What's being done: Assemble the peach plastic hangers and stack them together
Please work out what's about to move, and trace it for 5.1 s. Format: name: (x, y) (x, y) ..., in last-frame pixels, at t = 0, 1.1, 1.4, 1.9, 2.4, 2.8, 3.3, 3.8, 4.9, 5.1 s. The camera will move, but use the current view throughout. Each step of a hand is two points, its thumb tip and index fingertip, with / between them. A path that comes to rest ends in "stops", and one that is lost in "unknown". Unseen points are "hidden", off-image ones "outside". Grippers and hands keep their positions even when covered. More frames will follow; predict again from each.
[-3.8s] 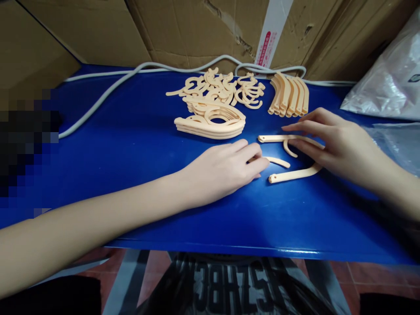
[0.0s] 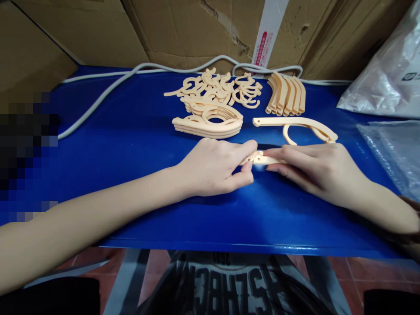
peach folding hanger body with hook: (305, 133) (303, 132) (299, 136) (300, 135) (303, 134) (301, 136) (297, 138) (300, 138) (296, 144) (293, 145)
peach hanger end piece: (253, 157) (253, 160) (253, 160) (252, 160) (255, 161) (255, 162) (255, 160) (255, 161) (258, 167) (256, 169)
left hand: (245, 163)/(243, 165) (259, 166)/(242, 159) (260, 168)/(239, 161) (260, 169)/(240, 160) (259, 167)/(238, 162) (258, 166)/(237, 163) (261, 166)/(240, 160) (259, 165)/(240, 160) (265, 168)/(239, 168) (263, 168)/(238, 170)
right hand: (271, 167)/(256, 158) (271, 167)/(262, 159) (271, 168)/(272, 168) (270, 169)/(270, 168) (270, 170)/(266, 167) (270, 170)/(270, 173) (269, 171)/(268, 173) (270, 170)/(267, 173) (275, 176)/(268, 178) (274, 175)/(272, 180)

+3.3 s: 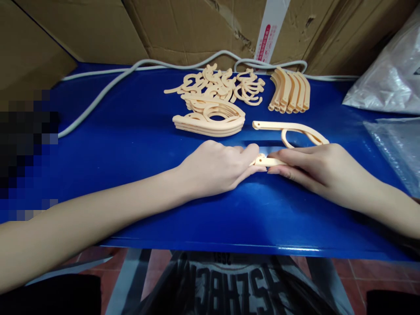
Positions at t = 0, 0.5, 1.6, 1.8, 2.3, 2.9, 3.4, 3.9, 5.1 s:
peach folding hanger body with hook: (302, 136) (306, 136) (301, 142) (298, 143) (316, 135) (334, 147) (337, 149) (317, 151) (299, 153)
peach hanger end piece: (257, 159) (258, 160) (261, 166) (259, 168) (257, 179) (264, 213) (262, 193) (259, 177) hidden
left hand: (264, 165)/(242, 159) (262, 164)/(242, 159) (268, 167)/(241, 167) (267, 167)/(240, 169) (273, 183)/(238, 174) (262, 212)/(244, 200) (268, 219)/(267, 207) (273, 171)/(277, 169) (261, 173)/(255, 171)
right hand: (272, 170)/(271, 172) (273, 170)/(270, 172) (278, 176)/(271, 178) (278, 174)/(275, 179) (285, 172)/(288, 159) (310, 117)/(305, 110) (308, 119)/(309, 121) (301, 130)/(291, 120) (295, 136)/(285, 136)

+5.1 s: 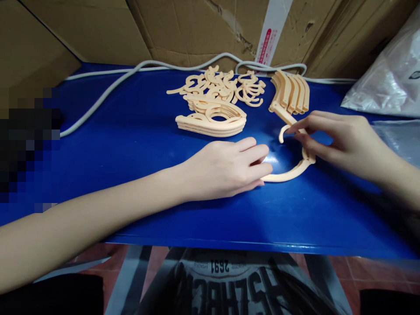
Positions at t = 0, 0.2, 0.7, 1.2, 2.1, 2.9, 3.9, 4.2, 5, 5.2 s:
peach folding hanger body with hook: (299, 153) (296, 158) (281, 166) (271, 174) (260, 177) (261, 176) (263, 176) (259, 176) (251, 176) (250, 175)
left hand: (262, 173)/(256, 170) (257, 158)/(252, 166) (262, 166)/(258, 153) (266, 170)/(253, 156) (254, 163)/(252, 155) (252, 159)/(252, 156) (261, 164)/(256, 157) (254, 159)/(256, 157) (252, 154)/(259, 156) (253, 155)/(260, 158)
right hand: (295, 137)/(285, 136) (290, 145)/(282, 147) (281, 160)/(276, 160) (274, 184)/(269, 168) (270, 187)/(268, 175) (277, 173)/(271, 172) (281, 168)/(275, 173) (281, 170)/(268, 167) (274, 173)/(265, 168) (276, 173)/(267, 169)

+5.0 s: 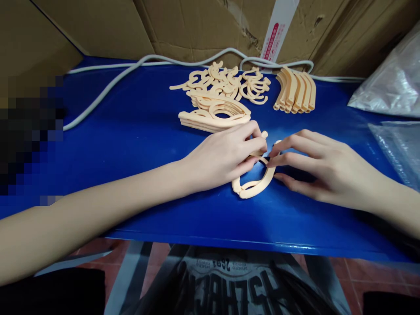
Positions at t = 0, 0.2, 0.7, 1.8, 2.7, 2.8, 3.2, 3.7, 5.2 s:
peach folding hanger body with hook: (255, 175) (253, 174) (252, 174) (254, 174) (258, 177) (257, 179) (260, 183) (268, 190) (260, 172)
peach hanger end piece: (262, 140) (267, 142) (267, 143) (267, 142) (271, 145) (272, 147) (273, 160) (278, 164) (271, 152)
left hand: (256, 153)/(262, 155) (257, 154)/(263, 157) (254, 151)/(262, 160) (251, 153)/(263, 158) (255, 156)/(264, 165) (256, 157)/(265, 167) (256, 163)/(261, 169) (264, 165)/(266, 161) (258, 154)/(254, 151)
right hand: (278, 173)/(269, 167) (280, 173)/(271, 168) (281, 177)/(271, 178) (275, 183)/(266, 172) (280, 164)/(273, 160) (279, 162)/(272, 159) (280, 157)/(268, 154) (284, 146)/(283, 159) (272, 105)/(268, 107)

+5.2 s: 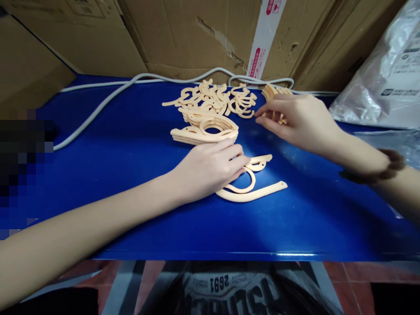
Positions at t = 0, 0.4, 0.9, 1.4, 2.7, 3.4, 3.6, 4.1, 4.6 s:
peach folding hanger body with hook: (248, 182) (249, 183) (248, 182) (249, 182) (249, 181) (264, 183) (261, 180) (254, 167) (254, 166)
peach hanger end piece: (257, 163) (258, 163) (258, 163) (258, 163) (259, 163) (266, 160) (266, 162) (257, 148) (255, 145)
peach hanger end piece: hidden hidden hidden hidden (220, 98) (302, 86) (301, 133) (279, 151) (276, 158)
peach plastic hook: (244, 107) (245, 105) (246, 102) (259, 127) stops
left hand: (245, 165)/(242, 161) (246, 165)/(242, 162) (245, 165)/(242, 161) (245, 166)/(243, 162) (247, 164)/(238, 166) (266, 204)/(276, 180) (260, 193)/(265, 178) (253, 174)/(256, 162) (252, 172)/(254, 157)
right hand: (257, 119)/(254, 120) (229, 111)/(232, 113) (246, 84)/(253, 89) (250, 90)/(254, 93) (223, 103)/(223, 100) (296, 79)/(296, 76) (289, 103)/(292, 119) (262, 159)/(279, 162) (264, 168)/(280, 176)

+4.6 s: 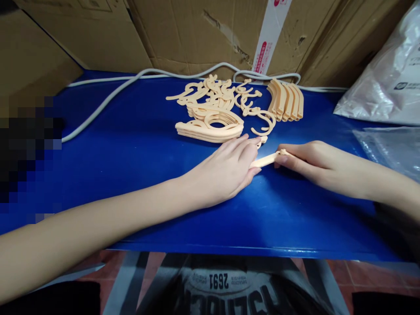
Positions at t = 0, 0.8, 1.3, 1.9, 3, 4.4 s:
right hand: (271, 163)/(286, 173) (270, 164)/(291, 171) (276, 163)/(294, 173) (272, 159)/(298, 172) (273, 161)/(293, 173) (269, 159)/(286, 171)

